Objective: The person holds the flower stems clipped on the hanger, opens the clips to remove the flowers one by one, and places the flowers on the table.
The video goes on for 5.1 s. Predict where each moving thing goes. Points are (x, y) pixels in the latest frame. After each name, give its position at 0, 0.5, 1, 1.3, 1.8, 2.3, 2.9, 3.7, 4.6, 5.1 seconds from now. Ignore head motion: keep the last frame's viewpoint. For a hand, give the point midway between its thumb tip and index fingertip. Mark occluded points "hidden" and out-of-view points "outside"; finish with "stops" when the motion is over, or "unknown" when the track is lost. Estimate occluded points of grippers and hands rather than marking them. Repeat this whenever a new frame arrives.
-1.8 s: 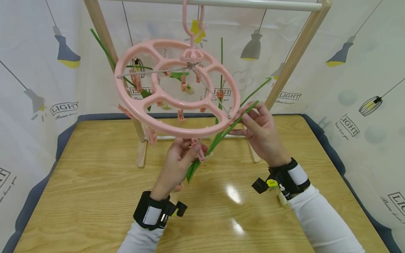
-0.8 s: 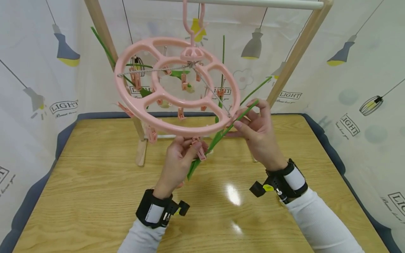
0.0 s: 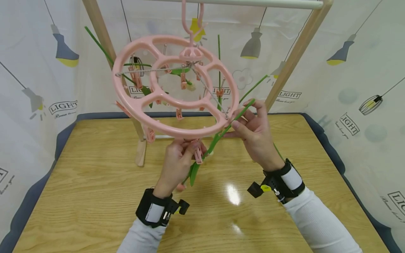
pink tulip: (214, 143) (218, 146) (228, 146) (236, 142) (256, 132) (279, 125) (301, 123) (318, 126) (317, 144) (304, 150)
right hand: (238, 114) (239, 112) (247, 108) (255, 103) (276, 93) (297, 84) (313, 79) (316, 86) (300, 109) (288, 122)

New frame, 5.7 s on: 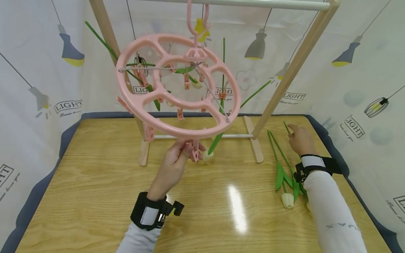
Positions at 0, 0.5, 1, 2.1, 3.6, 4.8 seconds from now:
pink round clip hanger: (179, 85) (179, 85) (179, 86) (179, 86) (194, 89) (186, 85)
pink tulip: (291, 136) (287, 142) (283, 149) hidden hidden (307, 176)
white tulip: (230, 117) (230, 117) (230, 117) (230, 117) (245, 141) (223, 139)
left hand: (197, 142) (198, 142) (198, 142) (201, 142) (215, 151) (215, 148)
right hand: (285, 130) (283, 137) (280, 142) (258, 141) (242, 133) (209, 136)

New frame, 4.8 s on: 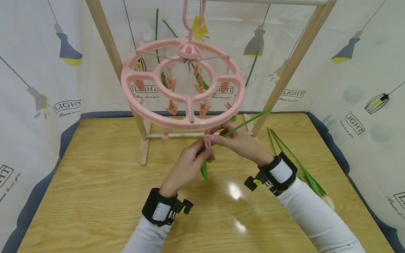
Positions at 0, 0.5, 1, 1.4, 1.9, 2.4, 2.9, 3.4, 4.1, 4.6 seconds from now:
white tulip: (221, 137) (211, 141) (206, 141) (205, 141) (202, 142) (202, 142) (202, 144) (202, 144) (205, 149) (212, 149)
left hand: (214, 146) (208, 144) (202, 139) (202, 136) (195, 134) (196, 135) (195, 133) (194, 133) (192, 135) (191, 135)
right hand: (208, 134) (220, 130) (235, 124) (233, 126) (228, 128) (230, 120) (224, 125) (223, 123) (223, 122) (228, 121)

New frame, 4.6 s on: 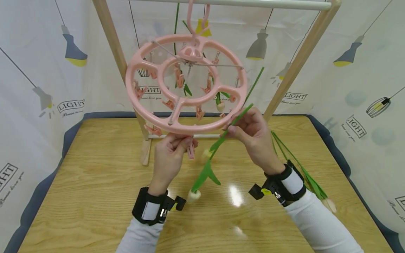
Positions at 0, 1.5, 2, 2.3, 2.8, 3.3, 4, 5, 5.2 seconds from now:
white tulip: (216, 150) (259, 135) (274, 132) (285, 129) (302, 125) (318, 125) (341, 132) (328, 150) (322, 151)
left hand: (194, 137) (187, 136) (187, 136) (186, 136) (185, 136) (183, 135) stops
right hand: (232, 123) (274, 102) (289, 97) (301, 91) (316, 88) (327, 86) (337, 89) (312, 115) (307, 119)

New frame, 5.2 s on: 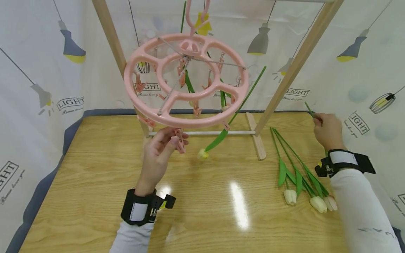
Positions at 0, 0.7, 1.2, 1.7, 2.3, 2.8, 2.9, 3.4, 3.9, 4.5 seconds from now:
white tulip: (325, 149) (310, 125) (301, 127) (297, 137) (290, 142) (288, 143) (288, 143) (317, 173) stops
left hand: (182, 132) (181, 132) (181, 132) (180, 132) (180, 132) (180, 132) (180, 132) (180, 132) (175, 131) (171, 129)
right hand: (309, 116) (305, 124) (299, 132) (295, 136) (287, 141) (286, 142) (286, 142) (287, 142) (285, 139) (251, 138)

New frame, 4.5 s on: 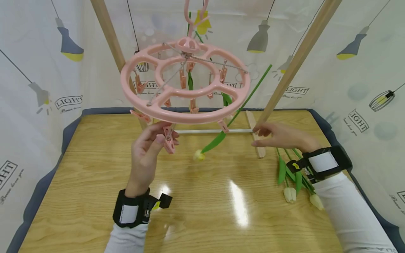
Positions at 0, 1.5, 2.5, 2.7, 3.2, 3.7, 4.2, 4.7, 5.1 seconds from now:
yellow tulip: (234, 118) (229, 128) (210, 136) (206, 137) (206, 136) (204, 137) (206, 138) stops
left hand: (171, 127) (194, 130) (203, 131) (200, 132) (199, 128) (196, 129) (197, 129) stops
right hand: (251, 136) (213, 133) (215, 132) (225, 127) (230, 122) (227, 123) (238, 110) (233, 112) (232, 115)

